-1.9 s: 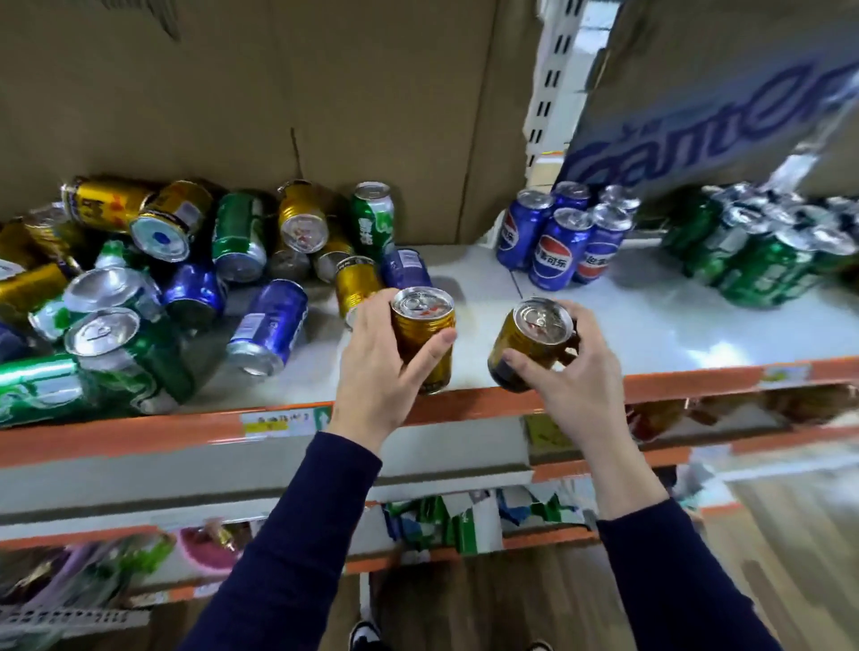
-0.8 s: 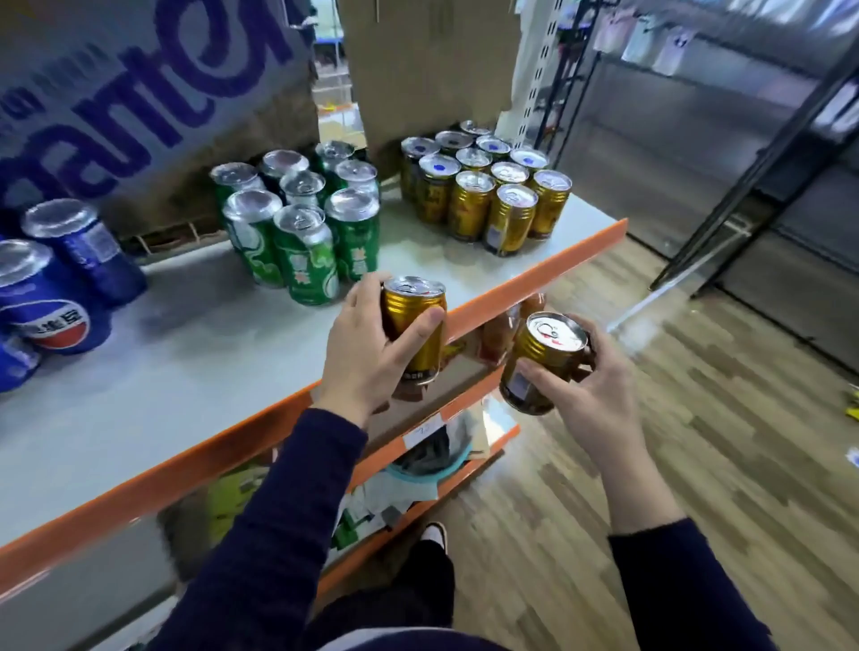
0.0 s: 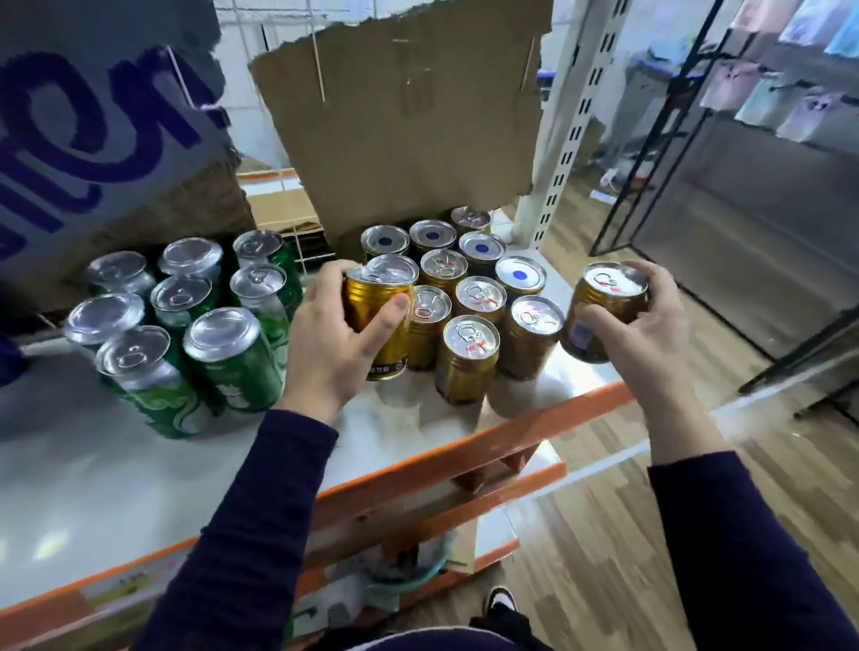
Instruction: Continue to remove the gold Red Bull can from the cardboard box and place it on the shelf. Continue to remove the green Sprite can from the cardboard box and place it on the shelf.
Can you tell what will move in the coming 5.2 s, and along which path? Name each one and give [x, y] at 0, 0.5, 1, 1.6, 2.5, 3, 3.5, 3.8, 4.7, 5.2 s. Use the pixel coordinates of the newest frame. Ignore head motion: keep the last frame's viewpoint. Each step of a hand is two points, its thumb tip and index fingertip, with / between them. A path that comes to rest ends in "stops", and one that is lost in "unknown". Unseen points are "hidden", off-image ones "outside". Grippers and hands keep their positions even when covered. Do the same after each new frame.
gold Red Bull can: [378, 319] [417, 332] [538, 204] [527, 247] stops
gold Red Bull can: [603, 311] [522, 221] [508, 220] stops
left hand: [401, 296]/[366, 275] [439, 302]/[376, 296] [558, 176]/[511, 171] [547, 249]/[503, 224] [241, 467]/[208, 452] unknown
right hand: [581, 311]/[618, 268] [507, 234]/[523, 203] [578, 326]/[572, 320] [583, 335]/[573, 316] [419, 346]/[403, 335] outside outside outside outside outside

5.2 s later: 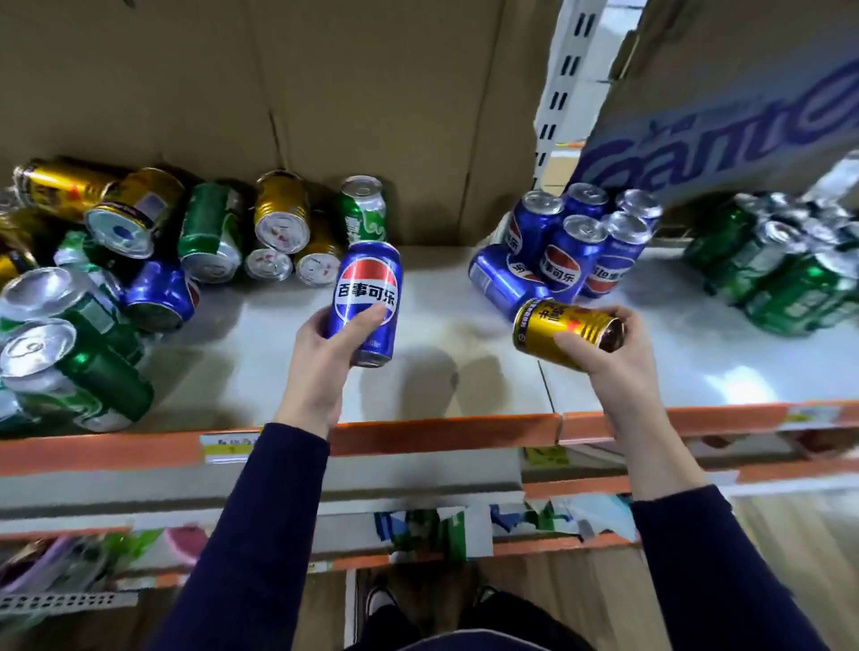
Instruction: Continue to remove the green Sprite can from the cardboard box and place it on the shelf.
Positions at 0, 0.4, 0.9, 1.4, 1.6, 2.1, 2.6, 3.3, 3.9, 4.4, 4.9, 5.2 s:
blue Pepsi can: [365, 302] [527, 327] [784, 399] [728, 342] [657, 307] [599, 281] stops
gold Red Bull can: [568, 333] [739, 394] outside outside outside [827, 340] outside outside outside stops
left hand: [384, 316]/[370, 304] [574, 365]/[534, 312] outside/[846, 372] [832, 354]/[763, 310] [745, 313]/[682, 273] [659, 286]/[626, 242] outside/[858, 296] outside outside outside [711, 507]/[681, 484] outside
right hand: [552, 337]/[590, 309] [739, 388]/[763, 366] outside outside outside [843, 331]/[838, 299] outside outside outside outside [812, 414]/[807, 370] [638, 505]/[627, 466]

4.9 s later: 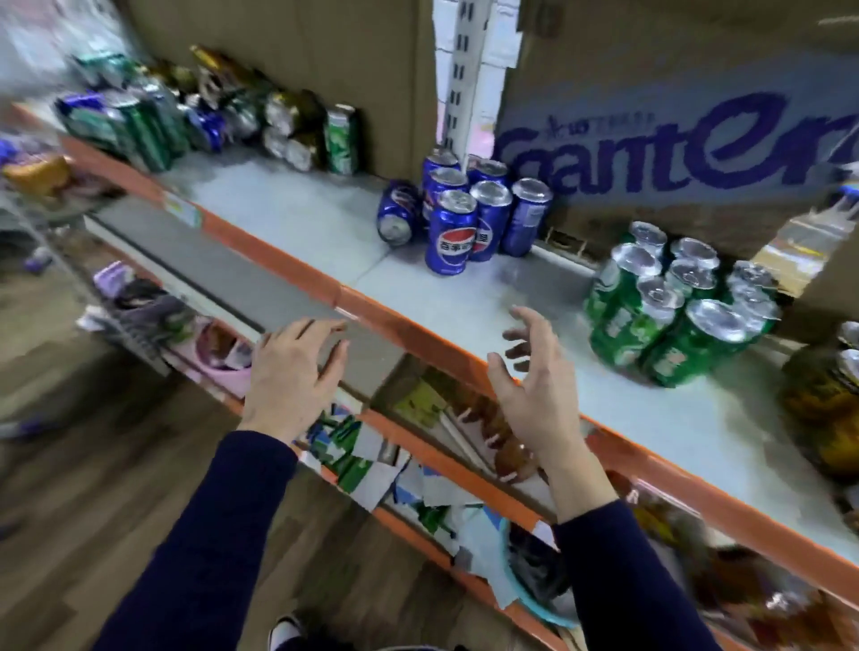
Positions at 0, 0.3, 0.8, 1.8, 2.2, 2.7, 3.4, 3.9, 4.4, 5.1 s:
green Sprite can: [164, 118] [164, 118] [164, 118] [164, 118] [159, 111] [235, 202] [444, 310] [587, 226] stops
green Sprite can: [141, 132] [141, 132] [141, 132] [155, 140] [182, 152] [235, 260] [485, 454] [628, 360] [639, 339] [573, 246]
left hand: [324, 341]/[324, 323] [131, 316]/[136, 301] [65, 219]/[69, 210] [110, 85]/[125, 88] [151, 101]/[160, 88] [216, 175]/[253, 175] [460, 294]/[480, 280] [605, 230]/[582, 198] [559, 267]/[552, 248] [471, 306]/[467, 306]
right hand: [474, 353]/[486, 312] [283, 312]/[287, 277] [204, 199]/[197, 182] [119, 136]/[157, 112] [145, 136]/[192, 125] [207, 230]/[251, 223] [458, 410]/[538, 418] [600, 337]/[668, 319] [617, 324]/[670, 282] [556, 246]/[589, 196]

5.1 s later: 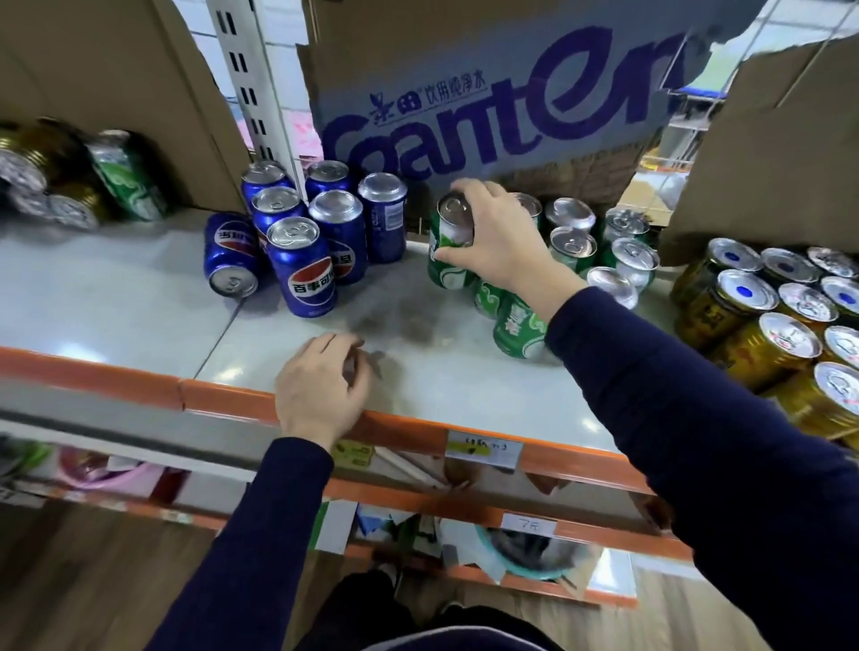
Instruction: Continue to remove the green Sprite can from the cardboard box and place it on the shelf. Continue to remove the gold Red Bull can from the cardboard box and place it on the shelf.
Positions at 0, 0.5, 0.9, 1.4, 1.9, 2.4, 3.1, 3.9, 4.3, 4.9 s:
green Sprite can: [454, 242] [440, 253] [449, 249] stops
green Sprite can: outside outside outside outside outside outside outside outside [138, 396] [433, 277]
green Sprite can: outside outside outside outside outside outside outside outside [206, 521] [468, 400]
left hand: [361, 354]/[359, 349] [359, 355]/[357, 346] [209, 378]/[212, 369] outside outside outside outside outside [114, 406]/[187, 350] [441, 310]/[432, 251]
right hand: [435, 253]/[452, 185] [440, 257]/[462, 216] [325, 302]/[321, 277] outside outside outside outside outside [168, 505]/[254, 489] [442, 396]/[518, 358]

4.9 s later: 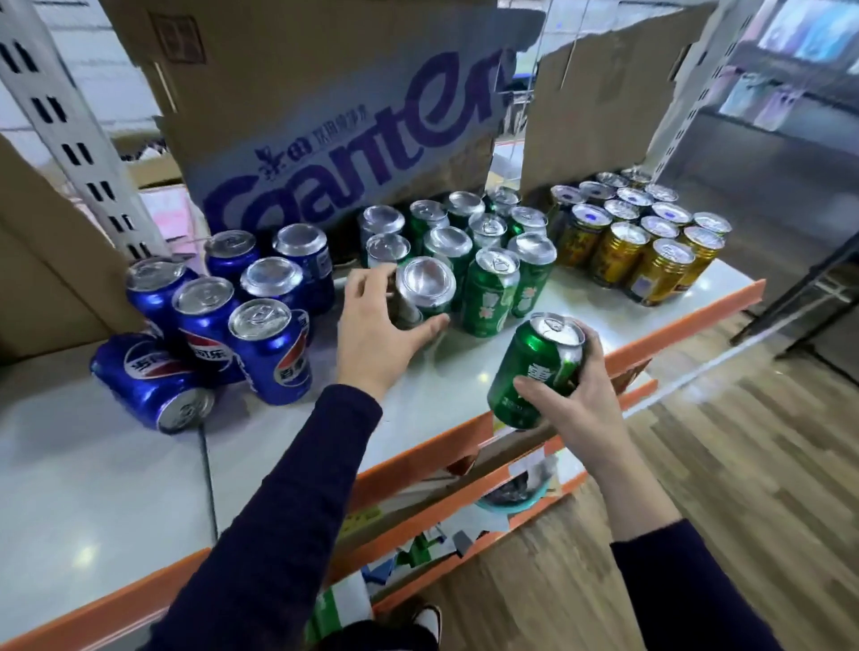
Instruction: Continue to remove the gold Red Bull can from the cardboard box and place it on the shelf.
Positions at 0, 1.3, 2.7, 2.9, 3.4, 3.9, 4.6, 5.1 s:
green Sprite can: [536, 370] [467, 325] stops
left hand: [444, 320]/[403, 275] [341, 505]/[318, 486] outside outside outside outside outside outside
right hand: [513, 380]/[552, 320] [432, 431]/[428, 419] outside outside outside outside outside outside

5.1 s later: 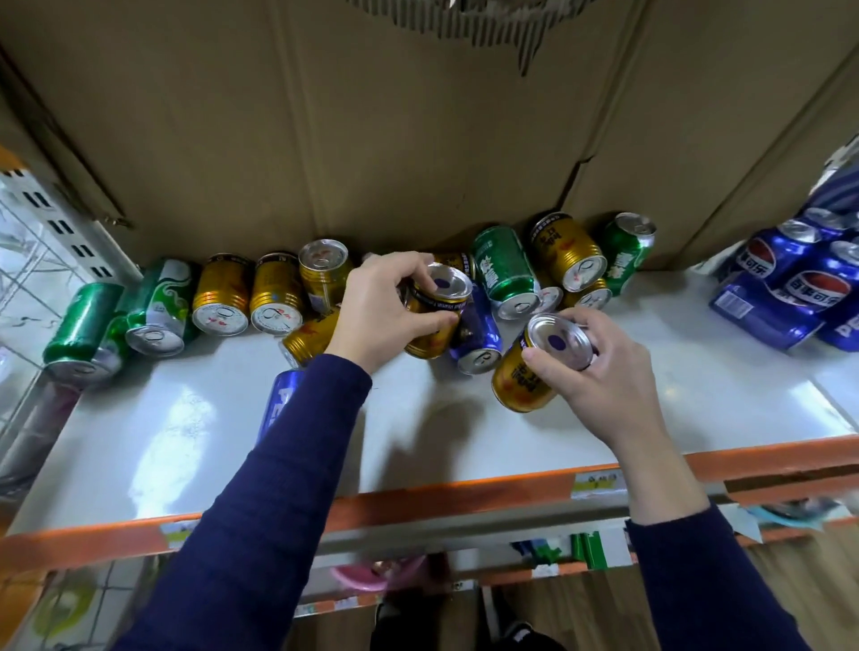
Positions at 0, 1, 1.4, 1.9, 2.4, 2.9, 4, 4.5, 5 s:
gold Red Bull can: [541, 362] [738, 398] outside outside outside outside outside outside outside
gold Red Bull can: [435, 309] [614, 383] [752, 356] outside outside outside outside stops
left hand: [456, 321]/[429, 297] [661, 396]/[620, 358] [805, 342]/[765, 320] outside outside outside outside outside outside
right hand: [525, 350]/[549, 318] [684, 415]/[724, 358] [842, 395]/outside outside outside outside outside outside outside

